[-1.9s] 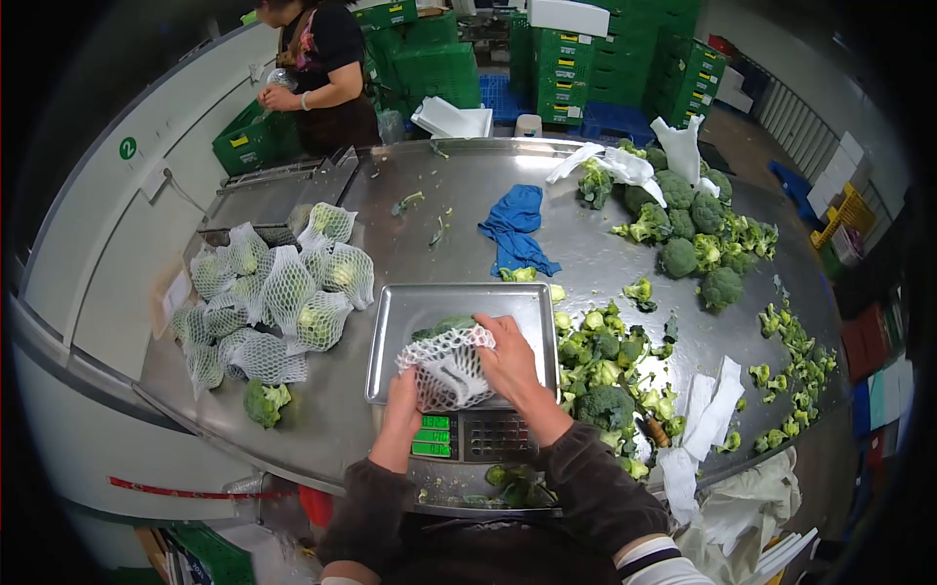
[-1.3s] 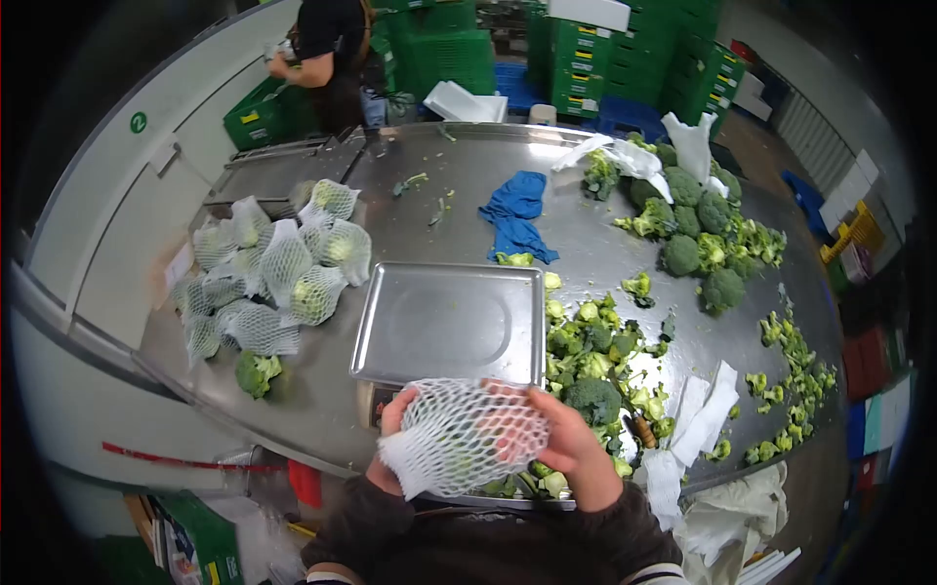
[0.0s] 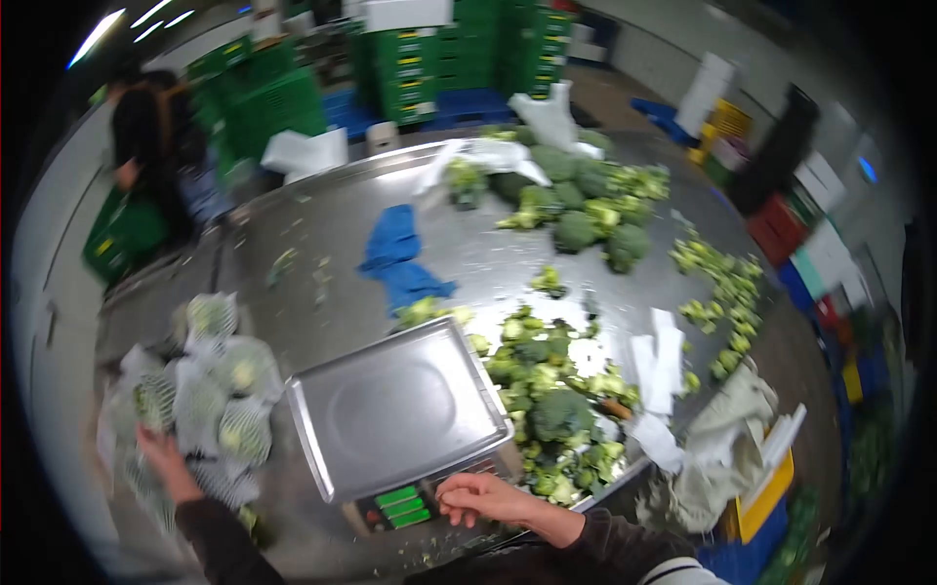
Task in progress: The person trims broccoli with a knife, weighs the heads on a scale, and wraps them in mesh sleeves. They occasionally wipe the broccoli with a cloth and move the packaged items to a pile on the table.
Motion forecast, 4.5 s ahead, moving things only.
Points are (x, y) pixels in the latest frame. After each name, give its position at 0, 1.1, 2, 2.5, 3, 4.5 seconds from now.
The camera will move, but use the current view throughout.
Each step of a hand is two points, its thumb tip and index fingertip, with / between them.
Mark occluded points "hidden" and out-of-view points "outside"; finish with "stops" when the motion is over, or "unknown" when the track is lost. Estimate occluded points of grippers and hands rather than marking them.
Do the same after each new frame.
broccoli head: (154, 399) (176, 362) (176, 362) hidden hidden hidden
white mesh sleeve: (151, 392) (175, 359) (175, 359) hidden hidden hidden
broccoli head: (627, 247) (620, 273) (374, 424) (397, 437) (397, 437) (394, 483)
white mesh sleeve: (656, 442) (656, 442) (657, 441) (621, 425) (539, 494) (423, 524)
left hand: (136, 429)/(143, 425) (524, 380)/(487, 351) (371, 424)/(334, 409) (597, 465)/(570, 430) (526, 464)/(529, 450) (331, 483)/(357, 464)
right hand: (449, 493)/(440, 497) (619, 281)/(637, 262) (657, 428)/(668, 399) (639, 431)/(634, 419) (536, 436)/(528, 415) (438, 475)/(422, 468)

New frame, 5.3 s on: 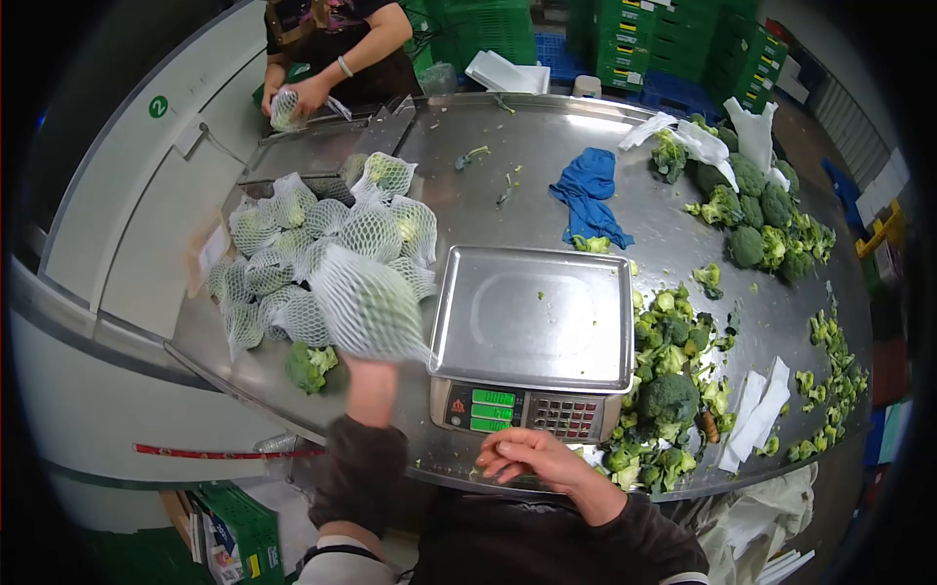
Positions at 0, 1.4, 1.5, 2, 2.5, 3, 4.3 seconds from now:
broccoli head: (669, 401) (656, 377) (618, 342) (556, 333) (555, 334) (645, 412) (669, 403)
wooden-handled knife: (707, 417) (707, 417) (707, 417) (705, 400) (717, 408) (680, 418) (711, 435)
left hand: (341, 309)/(362, 283) (671, 408)/(658, 342) (641, 369)/(613, 311) (532, 325)/(495, 288) (568, 357)/(540, 304) (651, 387)/(653, 386) (671, 435)/(674, 364)
right hand: (504, 441)/(485, 444) (726, 402)/(726, 375) (733, 397)/(732, 382) (717, 419)/(722, 405) (716, 431)/(712, 424) (683, 442)/(692, 435) (712, 440)/(711, 446)

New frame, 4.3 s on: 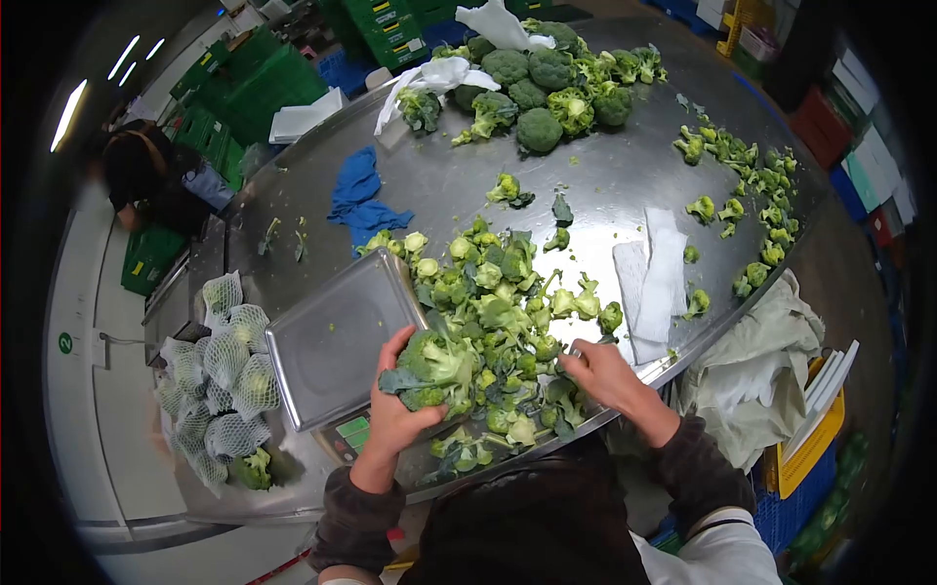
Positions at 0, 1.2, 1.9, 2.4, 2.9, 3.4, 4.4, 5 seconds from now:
broccoli head: (433, 371) (437, 367) (455, 384) (422, 374) (341, 350) (341, 343) (336, 344) (325, 355)
wooden-handled knife: (564, 355) (535, 357) (534, 371) (555, 332) (570, 341) stops
broccoli head: (537, 130) (537, 130) (537, 130) (537, 130) (537, 130) (530, 133) (383, 282) (368, 329)
left hand: (442, 405)/(416, 332) (426, 366)/(429, 338) (432, 347)/(459, 355) (394, 356)/(408, 346) (354, 377)/(324, 331) (360, 369)/(316, 333) (353, 359)/(312, 335) (344, 359)/(304, 348)
right hand: (556, 365)/(572, 367) (554, 379)/(575, 365) (556, 379)/(568, 359) (559, 350)/(578, 347) (537, 227)/(540, 206) (524, 144)/(519, 115) (392, 296)/(358, 258) (360, 352)/(353, 298)

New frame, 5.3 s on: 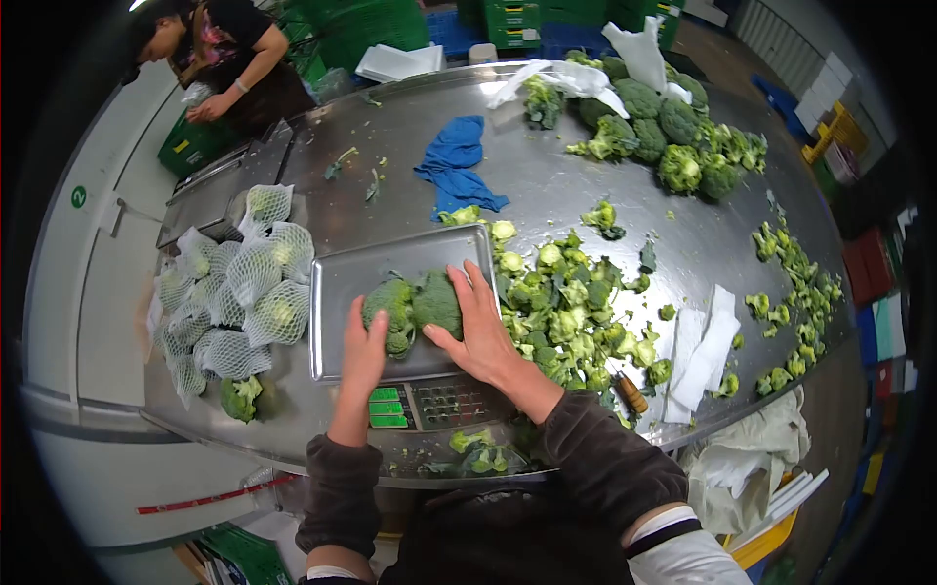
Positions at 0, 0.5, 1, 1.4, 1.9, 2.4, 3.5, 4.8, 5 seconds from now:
broccoli head: (391, 314) (391, 308) (391, 308) (391, 308) (391, 308) (391, 308) (391, 308) (384, 360) (388, 322)
broccoli head: (436, 303) (442, 300) (442, 300) (442, 300) (442, 300) (442, 300) (442, 300) (450, 342) (433, 302)
white mesh sleeve: (706, 347) (706, 347) (714, 345) (612, 349) (551, 401) (560, 451) (455, 449) (418, 350) (411, 314)
white mesh sleeve: hidden hidden (702, 345) (648, 355) (681, 344) (662, 343) stops
left hand: (384, 316)/(359, 297) (347, 327)/(326, 308) (579, 402)/(582, 365) (628, 368)/(627, 352) (550, 406)/(549, 391) (517, 392)/(534, 375) (378, 385)/(407, 395) (352, 353)/(378, 335) (372, 355)/(387, 335)
right hand: (433, 328)/(453, 273) (563, 337)/(583, 301) (718, 381)/(722, 372) (662, 424)/(672, 398) (692, 365)/(703, 355) (559, 374)/(547, 365) (472, 440)/(449, 447) (481, 317)/(457, 325) (472, 322)/(448, 328)

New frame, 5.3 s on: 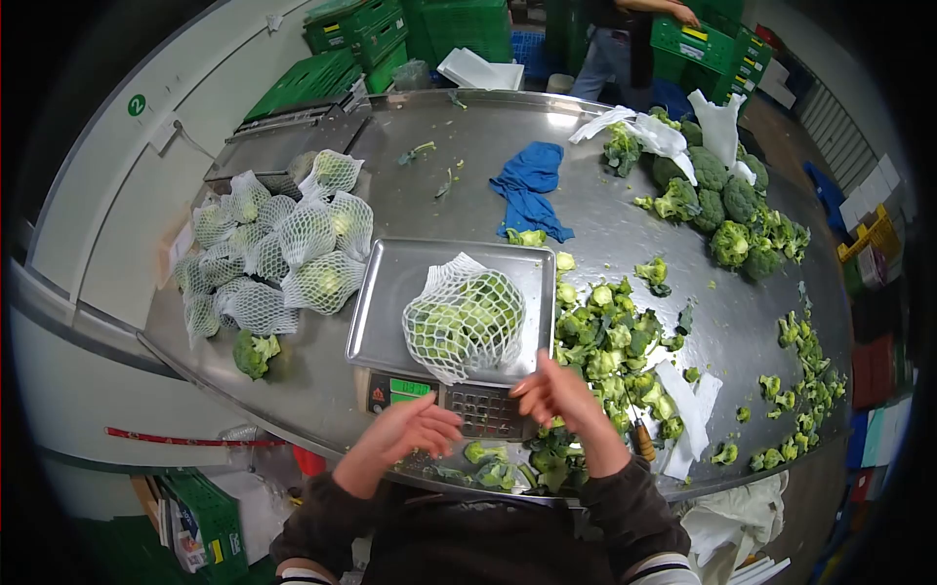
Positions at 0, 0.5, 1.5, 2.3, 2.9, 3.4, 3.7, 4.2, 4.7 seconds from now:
broccoli head: (439, 325) (378, 316) (266, 217) stops
broccoli head: (489, 312) (422, 293) (279, 199) stops
white mesh sleeve: (463, 317) (398, 298) (273, 209) stops
white mesh sleeve: (682, 402) (682, 402) (682, 402) (682, 402) (676, 395) (574, 415) (559, 470) (579, 469) (511, 462)
broccoli head: (729, 246) (729, 246) (729, 246) (692, 277) (453, 306) stops
left hand: (430, 396)/(454, 416) (378, 326)/(364, 304) (240, 247)/(226, 244) (591, 311)/(568, 263) (459, 334)/(435, 277) (581, 407)/(580, 386) (583, 433)/(586, 427) (555, 409)/(552, 383) (515, 390)/(514, 363)
right hand: (543, 351)/(520, 393) (444, 308)/(456, 270) (677, 315)/(676, 310) (708, 291)/(720, 273) (683, 428)/(694, 408) (589, 445)/(582, 425) (587, 407)/(593, 380) (555, 392)/(556, 368) (519, 370)/(512, 348)

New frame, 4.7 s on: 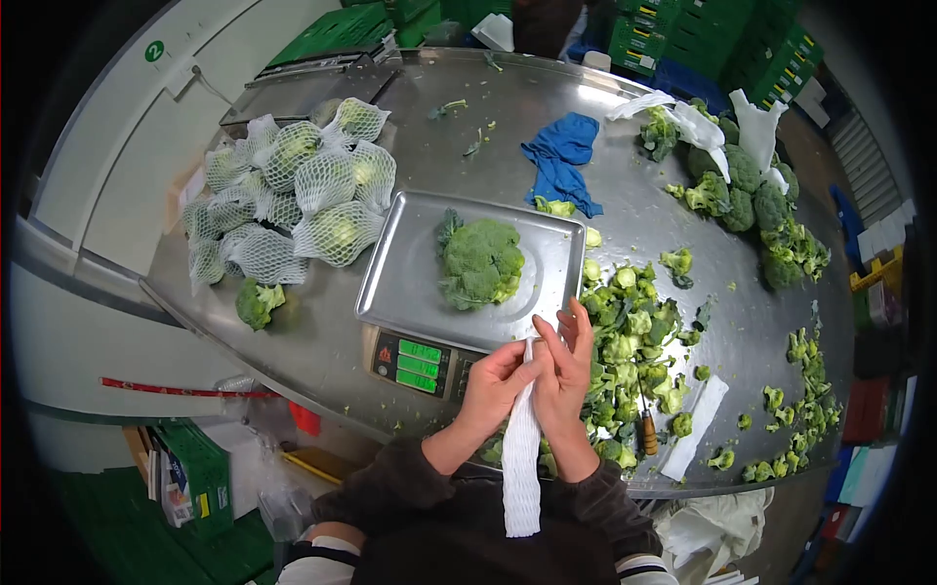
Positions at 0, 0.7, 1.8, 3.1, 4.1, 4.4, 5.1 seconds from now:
white mesh sleeve: (521, 442) (579, 425) (468, 303) (240, 163) (541, 100) hidden hidden
broccoli head: (480, 262) (480, 262) (468, 258) (241, 164) (542, 102) hidden hidden
broccoli head: (782, 265) (782, 265) (782, 265) (782, 265) (780, 268) (746, 318) (510, 285)
left hand: (536, 366)/(537, 337) (547, 367)/(545, 337) (406, 271)/(425, 272) (223, 201)/(237, 194) (601, 286)/(604, 262) (698, 341)/(687, 308) (502, 320)/(494, 244)
right hand: (544, 346)/(539, 322) (561, 334)/(560, 318) (525, 253)/(522, 236) (542, 357)/(529, 362) (781, 267)/(797, 282) (756, 339)/(761, 328) (692, 433)/(709, 431)

